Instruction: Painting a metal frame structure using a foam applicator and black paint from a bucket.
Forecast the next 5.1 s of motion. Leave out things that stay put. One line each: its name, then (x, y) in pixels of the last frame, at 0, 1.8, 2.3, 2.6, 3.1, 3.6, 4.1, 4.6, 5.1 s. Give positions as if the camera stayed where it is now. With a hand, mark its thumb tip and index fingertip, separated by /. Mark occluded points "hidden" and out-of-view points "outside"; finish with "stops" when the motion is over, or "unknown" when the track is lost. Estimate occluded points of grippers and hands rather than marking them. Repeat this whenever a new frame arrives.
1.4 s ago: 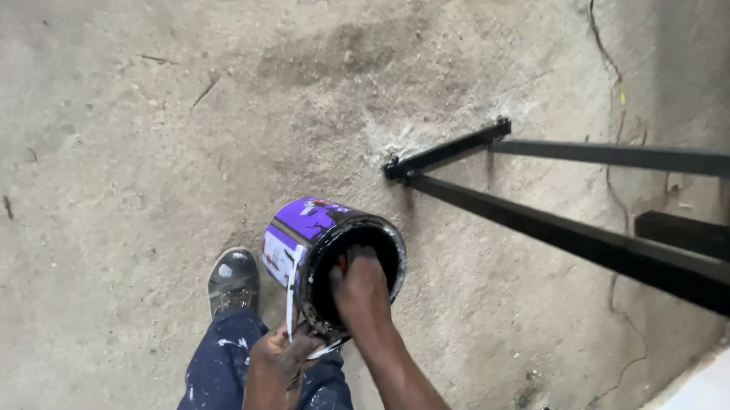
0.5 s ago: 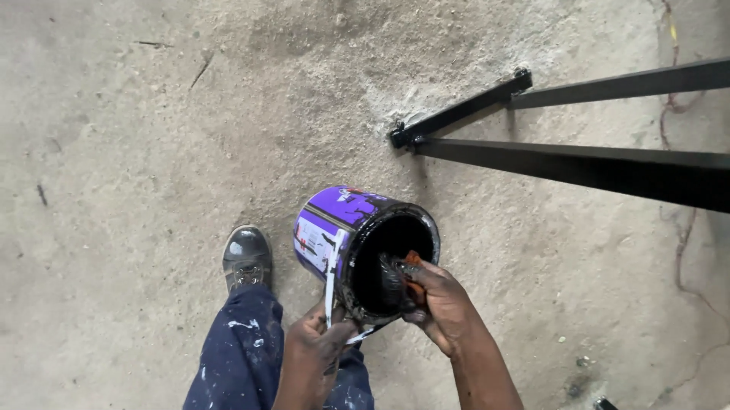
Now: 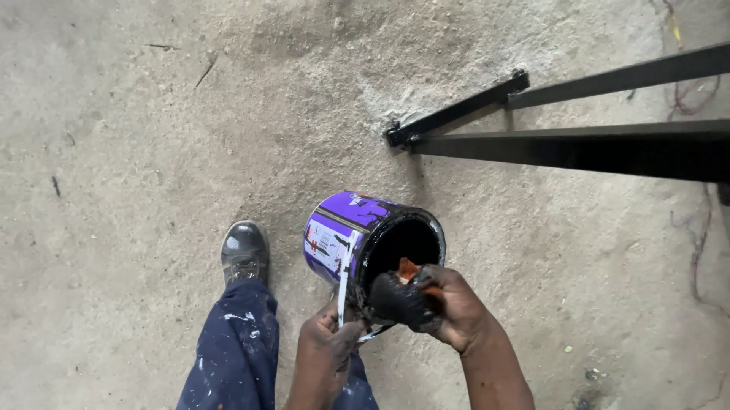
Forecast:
purple paint bucket: (374, 256) (418, 222) stops
orange foam applicator soaked in black paint: (404, 296) (437, 206) (530, 178) outside outside hidden (704, 151) outside hidden
right hand: (413, 275)/(397, 268) (451, 202)/(460, 205) (550, 176)/(534, 164) outside outside unknown

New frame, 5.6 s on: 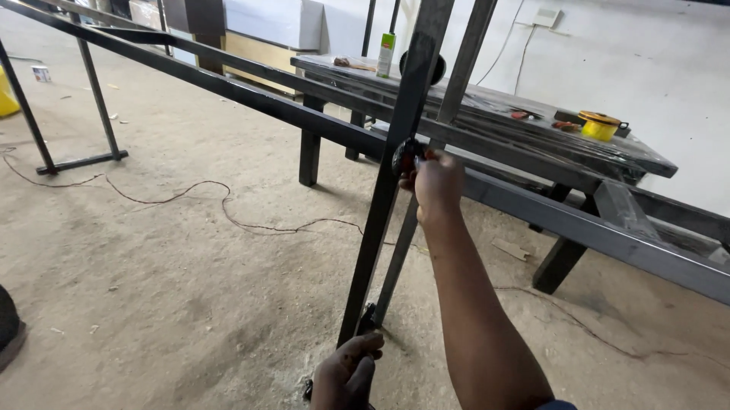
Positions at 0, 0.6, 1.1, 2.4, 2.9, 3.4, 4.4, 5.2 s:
orange foam applicator soaked in black paint: (409, 159) (420, 148) (374, 293) (424, 215) (369, 357) (385, 388) outside hidden
left hand: (367, 359)/(380, 338) (385, 363)/(401, 341) (339, 357)/(349, 343) (332, 386)/(338, 374) (313, 402)/(320, 393) outside outside (324, 400)/outside
right hand: (422, 166)/(422, 148) (432, 153)/(435, 138) (375, 300)/(369, 293) (430, 215)/(429, 214) (371, 354)/(368, 350) (384, 371)/(388, 383) outside outside

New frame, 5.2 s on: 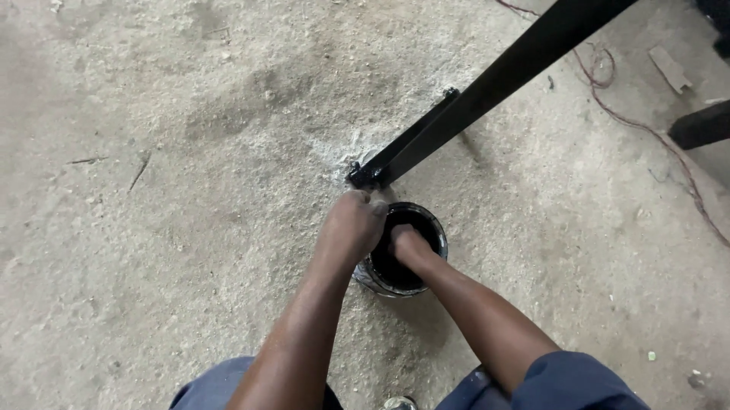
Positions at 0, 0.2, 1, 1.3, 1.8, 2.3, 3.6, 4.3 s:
orange foam applicator soaked in black paint: hidden hidden (398, 255) (398, 259) (394, 258) (400, 262) (486, 239) hidden
left hand: (389, 206)/(381, 213) (387, 209)/(377, 212) (386, 207)/(381, 214) (389, 208)/(382, 210) (390, 208)/(384, 213) (388, 208)/(385, 214) (411, 189)/(413, 191) outside
right hand: (389, 246)/(393, 248) (380, 252)/(395, 247) (397, 239)/(398, 246) (391, 249)/(396, 251) (391, 242)/(397, 250) (400, 247)/(405, 254) (549, 245)/(545, 235) unknown

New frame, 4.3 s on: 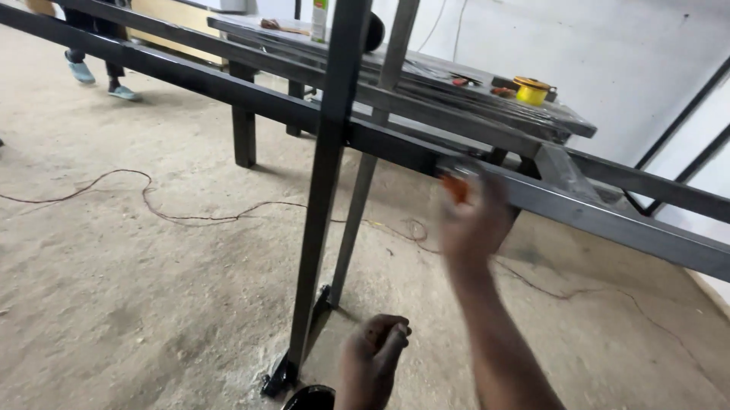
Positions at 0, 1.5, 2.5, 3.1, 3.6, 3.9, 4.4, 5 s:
orange foam applicator soaked in black paint: (456, 180) (589, 251) (336, 111) (383, 174) (695, 288) (442, 196) outside (440, 180)
left hand: (400, 328)/(407, 325) (420, 305)/(429, 293) (419, 203)/(426, 210) (340, 145)/(355, 166) (398, 144)/(411, 172) (498, 106)/(491, 137) (561, 152)/(591, 196) (389, 283)/(403, 284)
right hand: (456, 185)/(468, 169) (582, 249)/(589, 255) (371, 134)/(367, 134) (381, 174)/(374, 178) (709, 288)/(708, 287) (443, 201)/(441, 191) outside (432, 183)/(435, 167)

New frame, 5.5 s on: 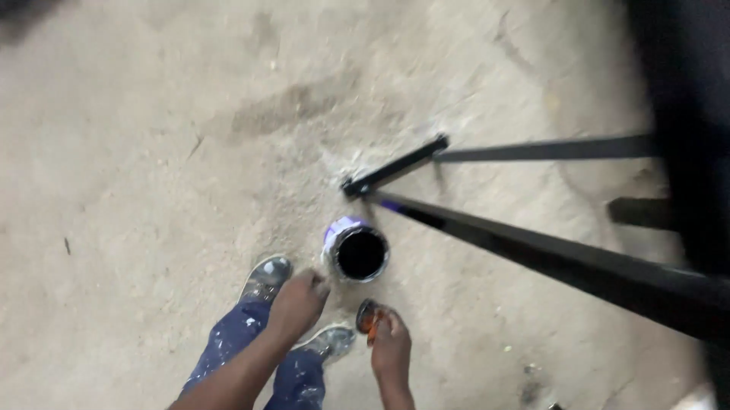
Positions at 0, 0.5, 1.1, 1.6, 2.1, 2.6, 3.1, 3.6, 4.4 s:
purple paint bucket: (356, 249) (349, 235) (355, 241) (348, 249) (356, 305) outside outside outside outside
orange foam applicator soaked in black paint: (368, 320) (357, 248) (359, 253) (352, 271) (369, 326) outside outside outside outside
left hand: (325, 284)/(319, 291) (321, 249)/(314, 235) (327, 249)/(323, 235) (328, 265)/(333, 264) (328, 359)/(324, 360) outside outside outside outside
right hand: (384, 316)/(372, 312) (359, 249)/(357, 247) (362, 245)/(360, 247) (353, 263)/(354, 266) (382, 322)/(375, 326) outside outside outside outside

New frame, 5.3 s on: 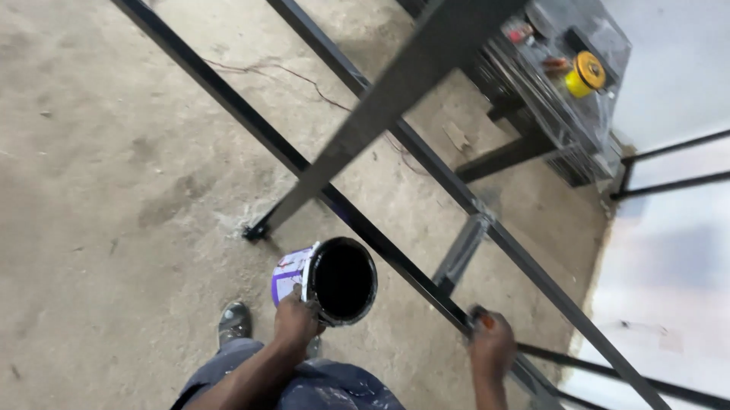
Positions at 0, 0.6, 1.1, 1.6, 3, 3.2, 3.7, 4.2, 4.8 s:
purple paint bucket: (326, 281) (315, 283) (295, 279) (310, 274) (355, 317) (372, 320) (397, 324) (380, 306) (395, 297)
orange foam applicator soaked in black paint: (480, 319) (369, 222) (341, 155) (384, 222) (445, 304) (521, 378) (471, 285) (437, 265) (436, 264)
left hand: (314, 300)/(321, 296) (299, 316)/(309, 298) (284, 311)/(291, 292) (296, 305)/(303, 287) (338, 342)/(345, 334) (362, 339)/(367, 331) (395, 348)/(396, 336) (383, 328)/(379, 311) (400, 315)/(388, 304)
right hand: (481, 320)/(482, 315) (367, 222)/(364, 214) (338, 165)/(330, 157) (377, 215)/(383, 218) (442, 312)/(442, 301) (523, 380)/(519, 373) (479, 287)/(467, 273) (433, 267)/(433, 271) (443, 274)/(429, 260)

